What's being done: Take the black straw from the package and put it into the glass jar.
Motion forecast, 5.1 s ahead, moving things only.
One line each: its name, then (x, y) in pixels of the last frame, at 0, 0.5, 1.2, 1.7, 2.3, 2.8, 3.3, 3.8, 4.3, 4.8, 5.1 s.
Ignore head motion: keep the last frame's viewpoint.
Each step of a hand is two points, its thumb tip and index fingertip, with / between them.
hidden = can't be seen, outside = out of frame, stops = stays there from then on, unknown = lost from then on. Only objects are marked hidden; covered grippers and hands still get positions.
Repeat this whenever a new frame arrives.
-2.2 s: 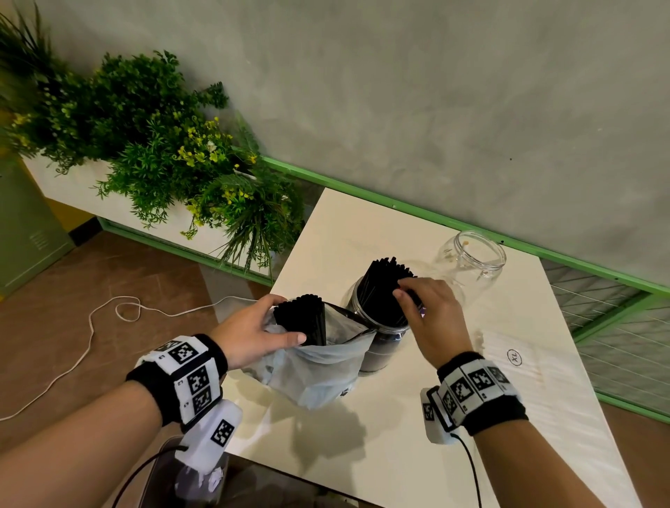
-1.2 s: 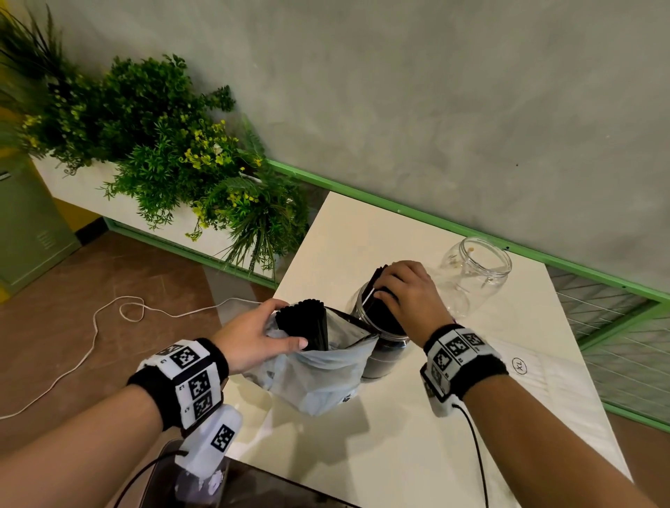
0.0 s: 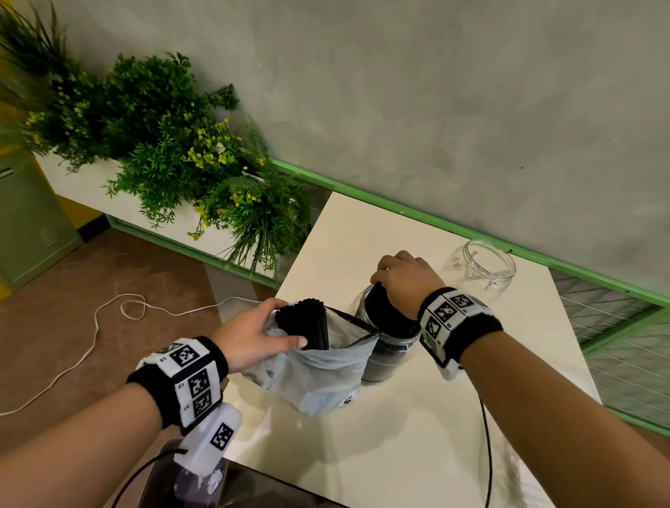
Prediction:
right hand: (388, 281)/(370, 276) (412, 263)/(405, 264) (382, 305)/(393, 266) (368, 285)/(387, 277) (395, 296)/(411, 265) (363, 285)/(374, 273) (372, 275)/(391, 246) (370, 305)/(384, 252) (368, 270)/(384, 264) (378, 267)/(384, 253) (388, 299)/(395, 267)

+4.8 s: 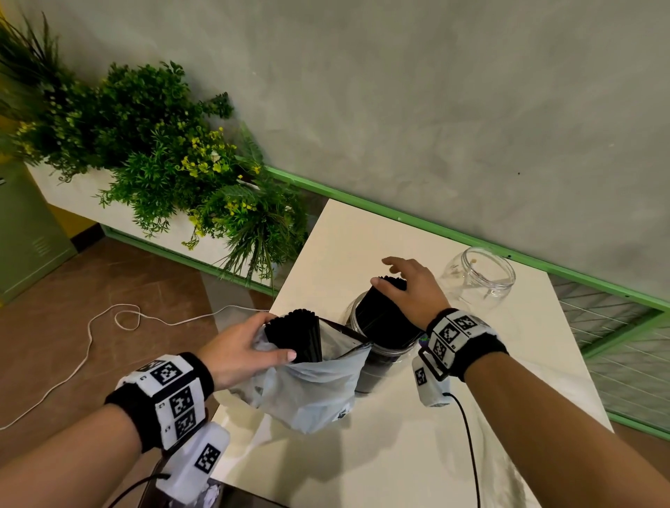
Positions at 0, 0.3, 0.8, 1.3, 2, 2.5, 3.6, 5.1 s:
translucent plastic zip bag: (306, 385) (307, 384) (311, 385) (308, 385) (295, 400) (288, 405) (293, 407) (304, 402)
bundle of black straws: hidden hidden hidden hidden hidden hidden (327, 356) (338, 344)
bundle of black straws: (295, 333) (297, 332) (300, 334) (299, 332) (301, 343) (290, 350) (279, 346) (284, 340)
left hand: (296, 355)/(288, 320) (302, 351)/(291, 316) (301, 355)/(293, 318) (302, 354)/(292, 318) (306, 369)/(300, 325) (300, 373)/(298, 339) (307, 361)/(298, 347) (311, 349)/(303, 341)
right hand: (375, 278)/(381, 263) (386, 313)/(393, 278) (363, 290)/(371, 275) (372, 292)/(381, 268) (298, 376)/(313, 338) (286, 376)/(297, 352) (310, 364)/(315, 347) (335, 329)/(330, 312)

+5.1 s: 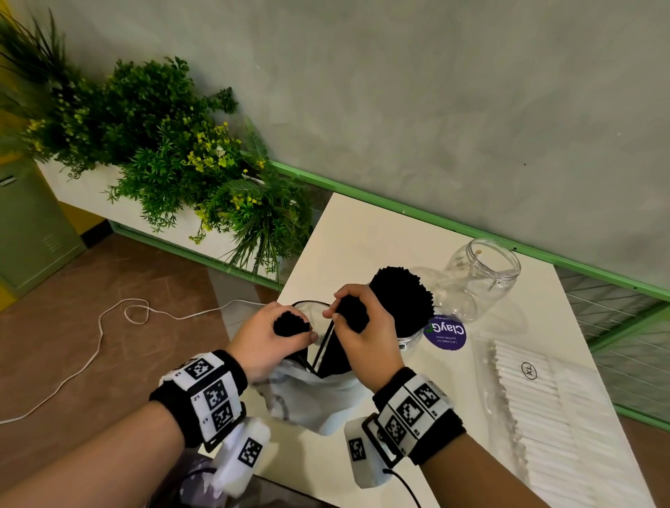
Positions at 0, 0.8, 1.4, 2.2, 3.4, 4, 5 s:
translucent plastic zip bag: (311, 388) (322, 369) stops
large bunch of black straws: (401, 300) (401, 300) (401, 300) (401, 300) (401, 300) (384, 296) (388, 298)
bundle of black straws: (344, 331) (399, 282) (434, 282) (391, 289) hidden hidden hidden
right hand: (341, 317)/(336, 300) (427, 237)/(442, 216) (460, 247)/(480, 230) (373, 290)/(390, 272) (369, 299)/(370, 273) (379, 301)/(388, 264) (383, 296)/(385, 261)

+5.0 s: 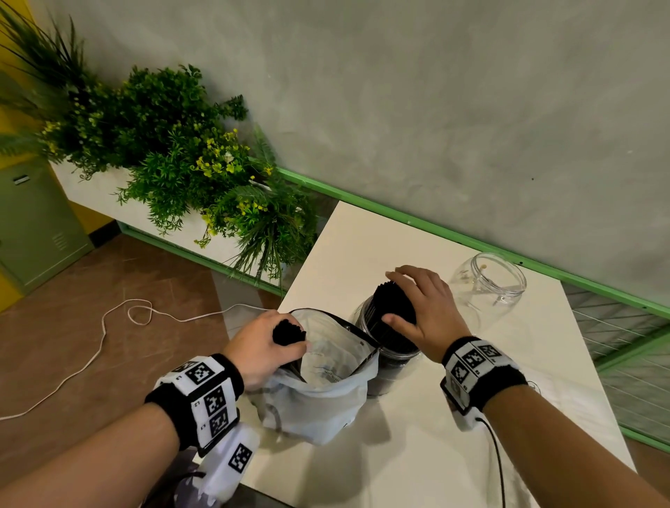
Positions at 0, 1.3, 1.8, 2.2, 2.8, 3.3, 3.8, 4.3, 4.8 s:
translucent plastic zip bag: (320, 383) (323, 384) (322, 385) (303, 394) (303, 403) (303, 399) (301, 404) (311, 412) (327, 400)
bundle of black straws: hidden hidden hidden hidden hidden hidden (321, 349) (330, 361) (394, 323)
bundle of black straws: (288, 335) (289, 335) (289, 336) (288, 340) (288, 344) (288, 342) (296, 348) (297, 351) (302, 344)
left hand: (311, 349)/(301, 337) (313, 347)/(302, 338) (316, 347)/(302, 340) (314, 342)/(301, 335) (314, 338)/(300, 336) (313, 335)/(300, 329) (306, 362)/(310, 332) (319, 357)/(315, 348) (315, 334)/(313, 336)
right hand: (385, 310)/(388, 274) (370, 304)/(376, 274) (412, 319)/(422, 287) (299, 411)/(301, 377) (304, 398)/(309, 379) (323, 348)/(318, 342) (298, 369)/(310, 341) (311, 361)/(314, 353) (407, 279)/(417, 266)

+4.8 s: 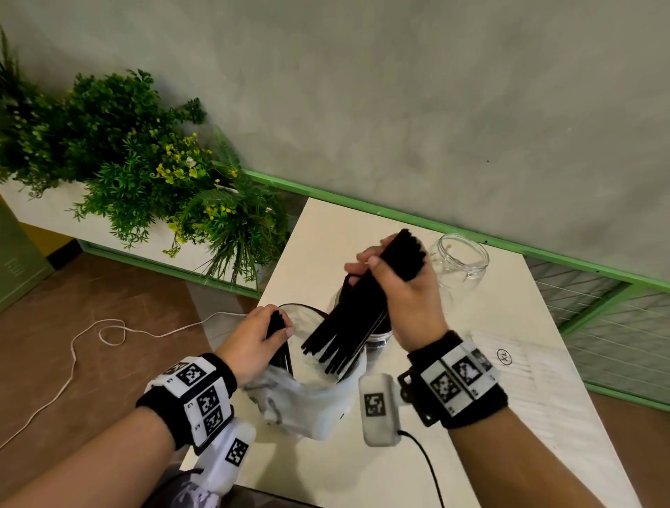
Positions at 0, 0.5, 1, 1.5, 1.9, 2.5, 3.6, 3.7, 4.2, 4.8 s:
translucent plastic zip bag: (309, 388) (306, 376) (307, 376) (305, 376) (302, 374) (289, 391) (331, 424) (334, 413) (343, 409) (338, 412)
bundle of black straws: (363, 304) (409, 268) (372, 289) hidden hidden hidden hidden hidden hidden hidden
bundle of black straws: (278, 336) (277, 333) (274, 331) (272, 331) (271, 330) (305, 347) (388, 385) (406, 375) (449, 271) (394, 281)
left hand: (291, 325)/(289, 327) (289, 323)/(286, 327) (288, 322)/(285, 325) (286, 321)/(282, 325) (287, 322)/(285, 323) (291, 315)/(304, 319) (309, 457)/(298, 394) (313, 446)/(302, 388) (339, 446)/(314, 386) (349, 393)/(317, 339)
right hand: (371, 260)/(380, 247) (413, 235)/(420, 228) (378, 269)/(387, 239) (350, 295)/(337, 270) (330, 300)/(326, 276) (275, 366)/(289, 342) (368, 394)/(368, 388) (383, 382)/(383, 378) (414, 283)/(416, 278) (380, 289)/(404, 242)

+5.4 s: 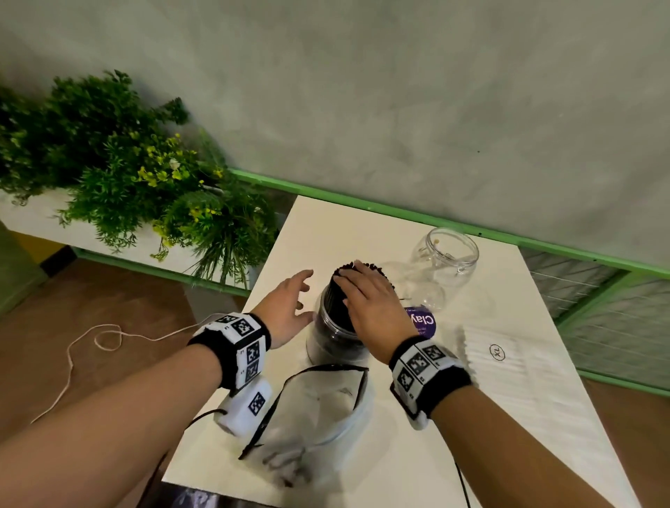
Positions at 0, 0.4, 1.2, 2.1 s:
large bunch of black straws: (351, 296) (351, 296) (359, 286) hidden
left hand: (316, 313)/(313, 270) (340, 315)/(322, 268) (362, 302)/(338, 262) unknown
right hand: (348, 301)/(337, 277) (360, 320)/(404, 266) (348, 317)/(383, 261) unknown

